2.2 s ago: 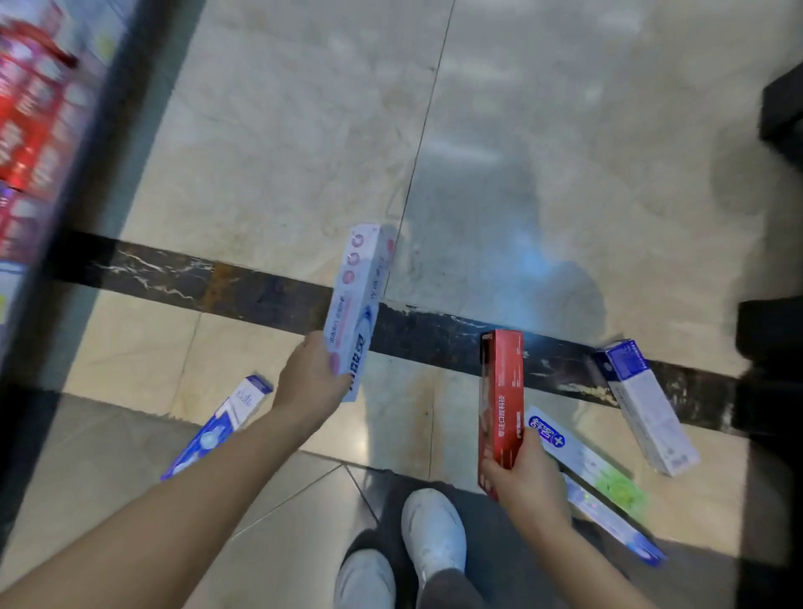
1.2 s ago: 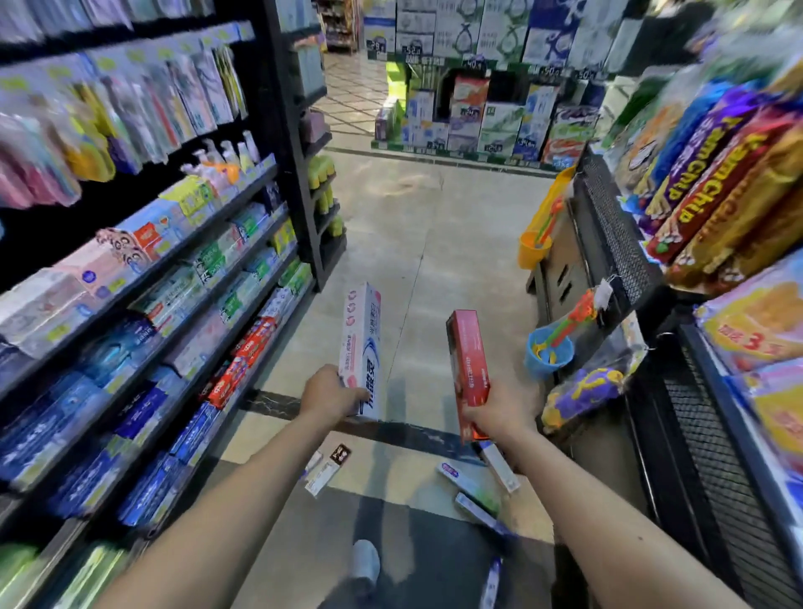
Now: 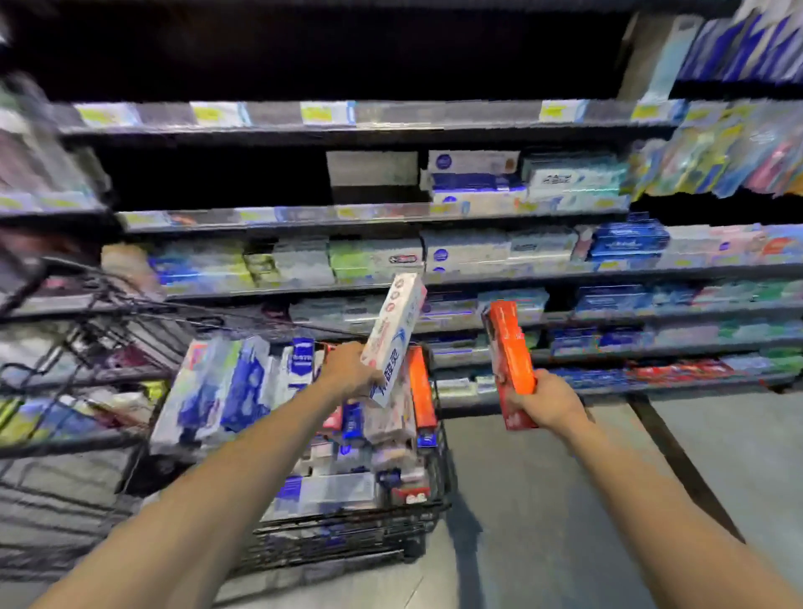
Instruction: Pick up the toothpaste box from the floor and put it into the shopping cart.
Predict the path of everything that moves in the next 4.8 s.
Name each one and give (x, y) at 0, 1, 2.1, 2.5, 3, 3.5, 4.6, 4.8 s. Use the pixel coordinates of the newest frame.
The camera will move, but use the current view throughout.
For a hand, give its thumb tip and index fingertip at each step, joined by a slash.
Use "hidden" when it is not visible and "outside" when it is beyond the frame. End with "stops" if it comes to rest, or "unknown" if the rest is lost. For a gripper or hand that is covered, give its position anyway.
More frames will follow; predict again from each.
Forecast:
white and pink toothpaste box: (393, 337) (316, 483) (333, 515) stops
red toothpaste box: (509, 362) (350, 384) (331, 494) (331, 483) stops
left hand: (385, 383)/(373, 365) (276, 489)/(289, 465) (179, 499)/(189, 485) (329, 381)/(337, 360) (639, 473)/(659, 427) (742, 477)/(747, 446) (654, 454)/(645, 442) (631, 467)/(626, 457)
right hand: (502, 395)/(517, 397) (349, 397)/(354, 377) (324, 481)/(330, 458) (421, 415)/(435, 388) outside outside (715, 510)/(720, 494) (688, 518)/(691, 499)

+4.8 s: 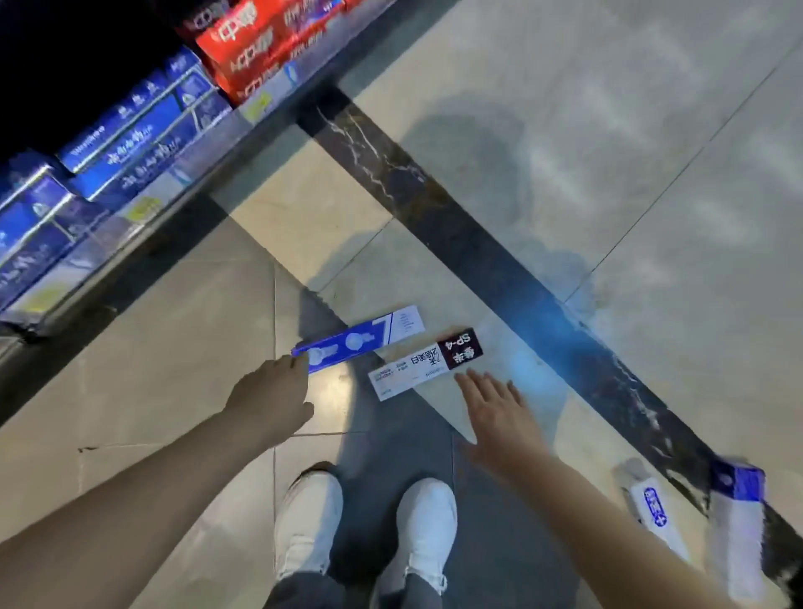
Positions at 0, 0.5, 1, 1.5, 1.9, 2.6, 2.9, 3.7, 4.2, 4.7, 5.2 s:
blue toothpaste box with a large 7: (359, 339) (368, 336) (330, 316) hidden hidden hidden hidden hidden hidden hidden hidden
white and maroon SP-4 toothpaste box: (425, 364) (418, 371) (514, 391) hidden hidden hidden hidden hidden hidden hidden hidden
left hand: (312, 395)/(304, 354) (336, 366)/(327, 338) (255, 418)/(229, 383) unknown
right hand: (454, 434)/(457, 363) (458, 381)/(450, 351) (595, 424)/(601, 386) unknown

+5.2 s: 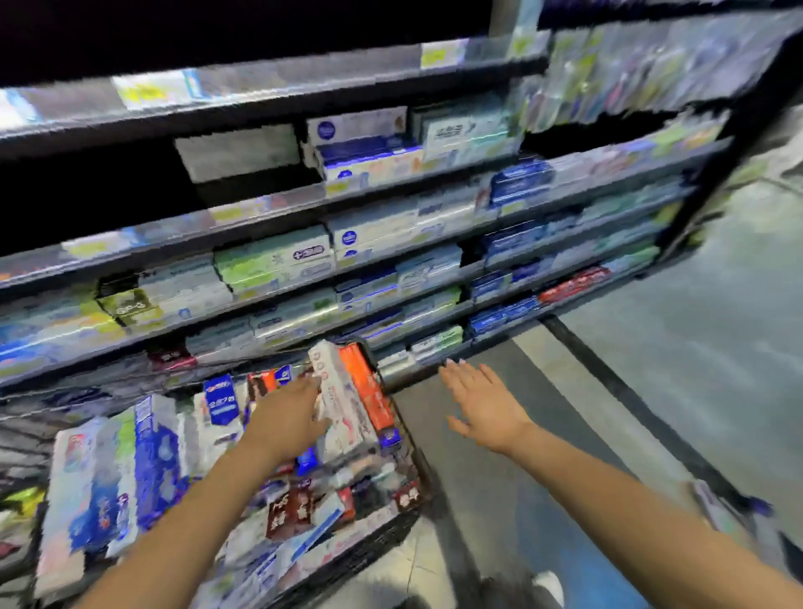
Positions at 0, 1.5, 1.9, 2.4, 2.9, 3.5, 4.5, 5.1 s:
white and green toothpaste box: (718, 512) (718, 512) (718, 512) (733, 506) outside outside (276, 416) (298, 539)
slim light blue toothpaste box: (723, 557) (723, 557) (723, 557) (728, 548) outside outside (384, 349) (257, 468)
left hand: (339, 410)/(320, 377) (752, 453)/(757, 450) (703, 491)/(720, 488) (705, 478)/(709, 476) outside outside (263, 469)/(226, 473) (239, 601)/(232, 577)
right hand: (448, 412)/(442, 360) outside (731, 569)/(758, 575) (753, 578)/(749, 574) outside outside (431, 358)/(429, 353) (301, 459)/(285, 433)

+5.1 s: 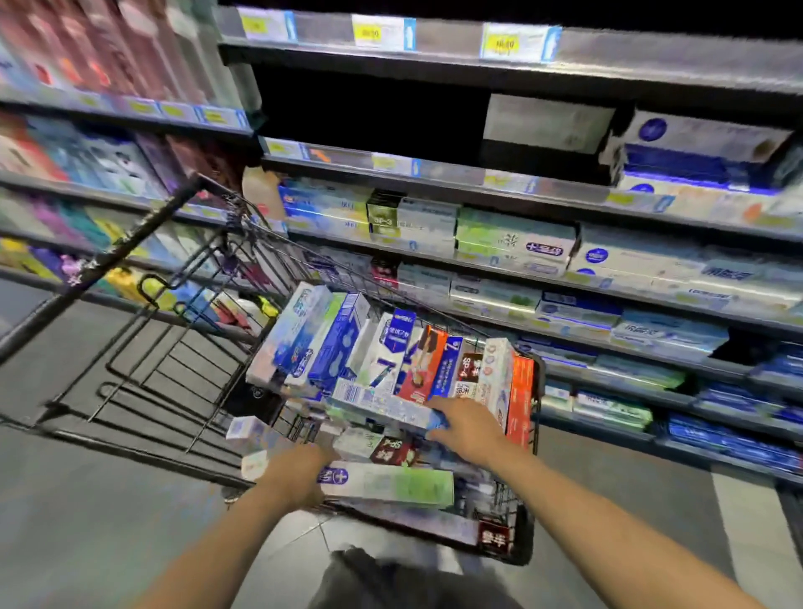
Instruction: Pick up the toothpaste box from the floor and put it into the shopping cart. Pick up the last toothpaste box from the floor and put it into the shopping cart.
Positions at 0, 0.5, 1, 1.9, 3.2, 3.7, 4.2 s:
white and green toothpaste box: (383, 482) (376, 496) (363, 505) (446, 529) stops
slim light blue toothpaste box: (389, 407) (353, 405) (314, 429) hidden hidden hidden hidden
left hand: (325, 492)/(330, 469) (319, 482)/(341, 456) (293, 485)/(308, 476) (605, 498)/(650, 444) outside outside outside
right hand: (425, 430)/(424, 398) (374, 426)/(382, 404) (320, 437)/(332, 424) outside outside unknown

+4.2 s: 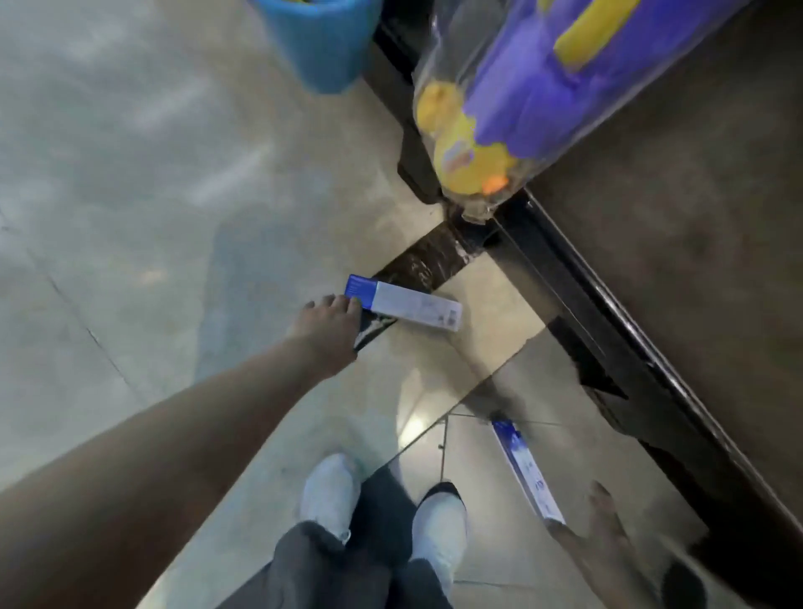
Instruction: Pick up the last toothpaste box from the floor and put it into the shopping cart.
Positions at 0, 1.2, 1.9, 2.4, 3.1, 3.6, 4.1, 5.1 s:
silver toothpaste box with a dark blue end: (404, 304) (259, 347) hidden hidden hidden hidden hidden hidden
glossy blue and white toothpaste box: (527, 473) (511, 389) hidden hidden hidden hidden hidden hidden
left hand: (355, 339)/(353, 298) (172, 507)/(132, 434) unknown
right hand: (539, 522)/(596, 481) (557, 479)/(576, 454) unknown

